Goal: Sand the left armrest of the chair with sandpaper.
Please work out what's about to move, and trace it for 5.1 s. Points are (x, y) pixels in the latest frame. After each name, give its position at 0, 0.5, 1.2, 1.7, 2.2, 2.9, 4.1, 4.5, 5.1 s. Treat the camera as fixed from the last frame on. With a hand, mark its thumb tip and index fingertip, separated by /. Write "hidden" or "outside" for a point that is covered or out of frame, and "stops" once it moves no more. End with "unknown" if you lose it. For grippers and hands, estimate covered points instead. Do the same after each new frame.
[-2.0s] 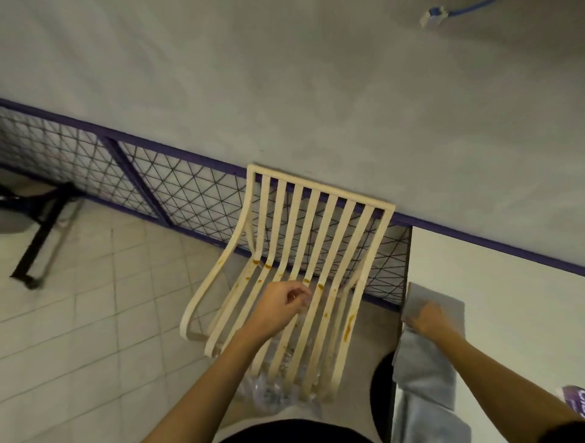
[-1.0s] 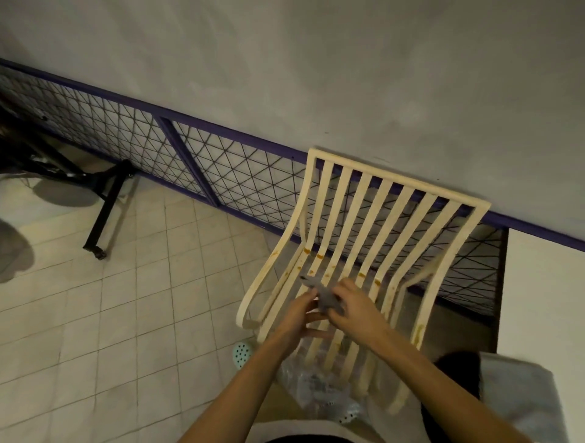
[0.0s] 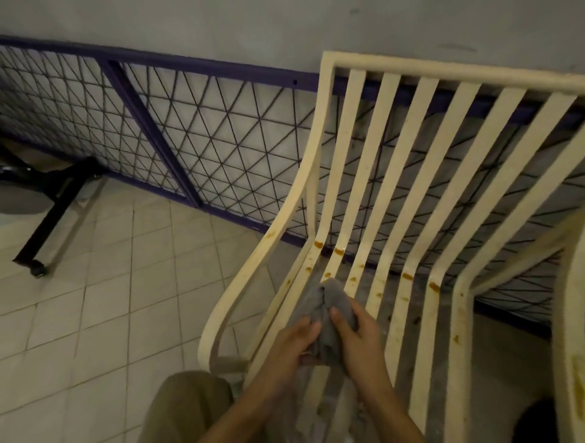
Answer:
small gray cloth: (329, 320) (309, 404) (223, 326) (247, 282) (258, 277) (250, 287) (255, 310) (239, 294) (225, 302)
left hand: (324, 326)/(335, 324) (217, 336)/(204, 299) (241, 324)/(241, 316) (241, 324)/(241, 318) (253, 311)/(251, 302) (236, 261)/(251, 252) (209, 292)/(234, 290) (207, 288)/(230, 288) (202, 286)/(225, 287)
right hand: (331, 305)/(329, 292) (322, 389)/(307, 384) (234, 328)/(225, 305) (255, 299)/(238, 279) (268, 288)/(248, 267) (245, 296)/(244, 269) (261, 275)/(254, 287) (236, 310)/(223, 285) (234, 313)/(221, 288)

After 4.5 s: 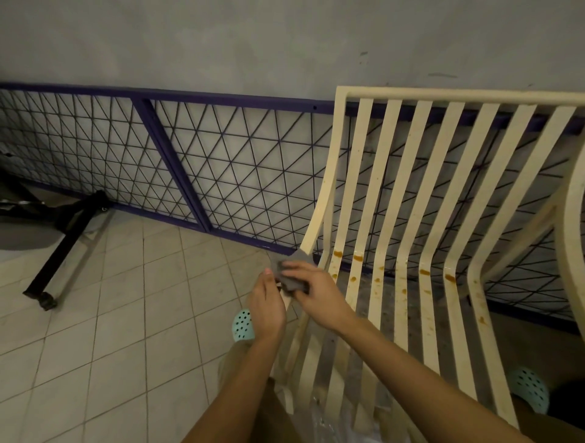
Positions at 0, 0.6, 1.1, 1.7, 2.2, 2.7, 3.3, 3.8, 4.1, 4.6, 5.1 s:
small gray cloth: (293, 272) (282, 281) (296, 266) (298, 286) (308, 250) (312, 231) (313, 208) (319, 199) (324, 188) (330, 159) (328, 166)
left hand: (265, 269)/(282, 271) (262, 267)/(278, 270) (266, 269)/(285, 276) (271, 268)/(292, 281) (298, 253)/(306, 261) (309, 233)/(311, 245) (306, 233)/(308, 244) (315, 248)/(310, 239) (324, 220)/(316, 217) (324, 207)/(315, 191) (323, 208)/(315, 193)
right hand: (291, 287)/(278, 267) (290, 291)/(276, 269) (302, 273)/(291, 263) (302, 296)/(285, 282) (315, 261)/(294, 245) (330, 233)/(300, 214) (319, 211)/(308, 205) (321, 214)/(310, 203) (343, 203)/(319, 193) (351, 163)/(321, 160) (351, 170)/(319, 171)

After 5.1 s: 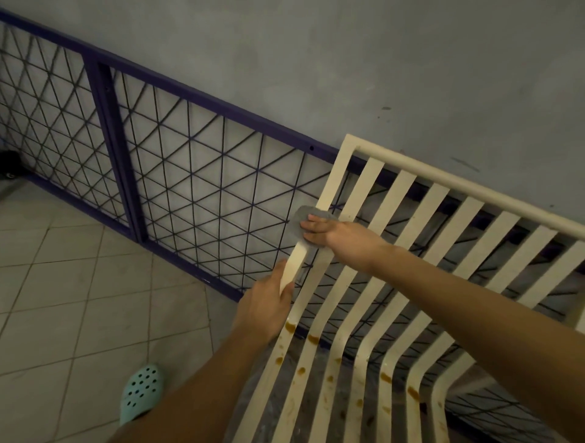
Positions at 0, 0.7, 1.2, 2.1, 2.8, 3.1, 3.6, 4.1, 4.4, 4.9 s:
small gray cloth: (311, 225) (340, 165) (345, 152) (369, 164) (365, 167) (375, 170) (406, 170) (427, 181) (438, 194) (461, 199)
left hand: (291, 278)/(286, 253) (290, 274)/(286, 254) (291, 273)/(287, 254) (294, 271)/(294, 253) (353, 156)/(361, 131) (368, 156)/(374, 140) (375, 165)/(382, 143) (410, 179)/(411, 162) (416, 190)/(425, 163) (419, 189)/(424, 162)
right hand: (338, 238)/(298, 226) (361, 190)/(328, 169) (362, 176)/(337, 154) (381, 160)/(370, 139) (372, 139)/(373, 148) (381, 154)/(379, 141) (408, 157)/(411, 159) (429, 180)/(431, 167) (437, 164)/(439, 177) (464, 168)/(466, 184)

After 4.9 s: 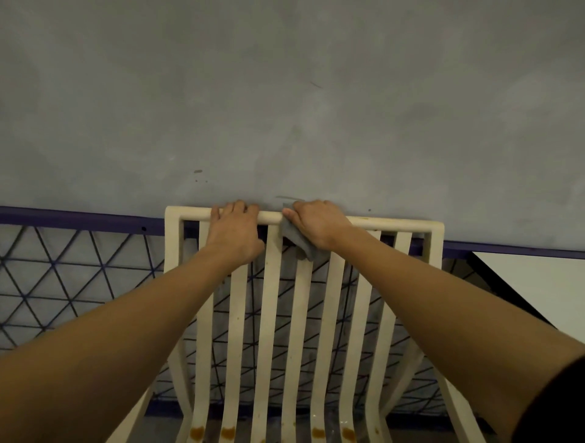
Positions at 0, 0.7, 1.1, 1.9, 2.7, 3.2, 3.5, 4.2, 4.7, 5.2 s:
small gray cloth: (297, 233) (333, 241) (375, 242) (379, 244) (368, 238) (317, 234) (350, 246) (364, 246) (300, 242) (348, 245)
left hand: (258, 237)/(255, 209) (285, 240)/(290, 211) (286, 237)/(292, 207) (285, 241)/(286, 211) (290, 254)/(286, 219) (292, 250)/(288, 215) (291, 250)/(289, 212) (299, 247)/(289, 215) (299, 246)/(287, 215) (291, 248)/(283, 214)
right hand: (285, 206)/(298, 217) (316, 223)/(330, 225) (361, 229)/(367, 222) (371, 230)/(373, 220) (370, 225)/(375, 223) (317, 229)/(318, 217) (347, 223)/(349, 223) (356, 218)/(360, 221) (295, 209)/(299, 214) (344, 219)/(348, 223)

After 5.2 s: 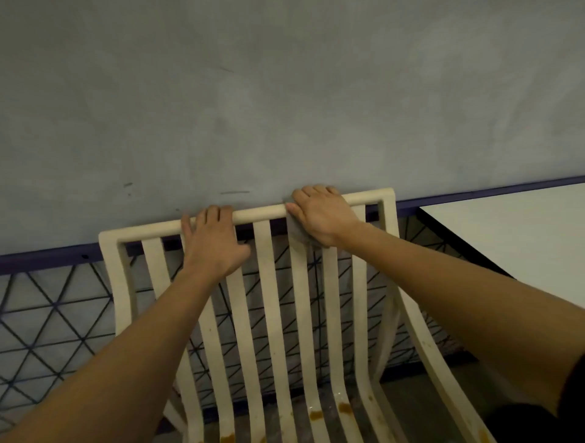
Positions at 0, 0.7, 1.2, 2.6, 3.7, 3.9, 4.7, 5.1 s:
small gray cloth: (301, 227) (374, 201) (383, 205) (399, 251) (423, 326) (419, 323) (411, 313) (418, 327)
left hand: (245, 242)/(230, 210) (290, 231)/(285, 196) (320, 236)/(318, 189) (320, 240)/(318, 191) outside/(443, 421) outside outside outside
right hand: (290, 202)/(298, 205) (362, 175)/(376, 192) (397, 183)/(389, 191) (394, 244)/(394, 233) (406, 311)/(421, 327) (401, 301)/(414, 313) (407, 303)/(410, 311) (412, 326)/(416, 331)

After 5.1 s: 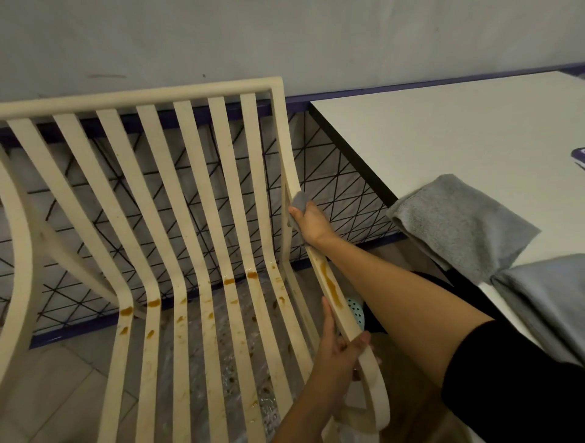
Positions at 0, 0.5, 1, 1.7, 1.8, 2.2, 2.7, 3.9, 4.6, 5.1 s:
small gray cloth: (299, 206) (303, 223) (310, 241) (318, 266) (319, 269) (326, 284) (334, 298) (357, 344) (331, 283) (311, 239)
left hand: (373, 336)/(328, 294) (370, 336)/(326, 296) (377, 358)/(331, 310) (377, 365)/(334, 317) (376, 365)/(335, 319) (375, 364)/(335, 321) (375, 363)/(335, 321) (379, 422)/(362, 370) (366, 387)/(375, 384) (334, 317)/(343, 316)
right hand: (292, 205)/(300, 211) (297, 218)/(305, 226) (302, 235)/(309, 246) (311, 253)/(317, 260) (312, 255)/(318, 263) (316, 269)/(323, 280) (325, 285)/(332, 298) (350, 342)/(354, 333) (325, 302)/(337, 268) (306, 253)/(321, 227)

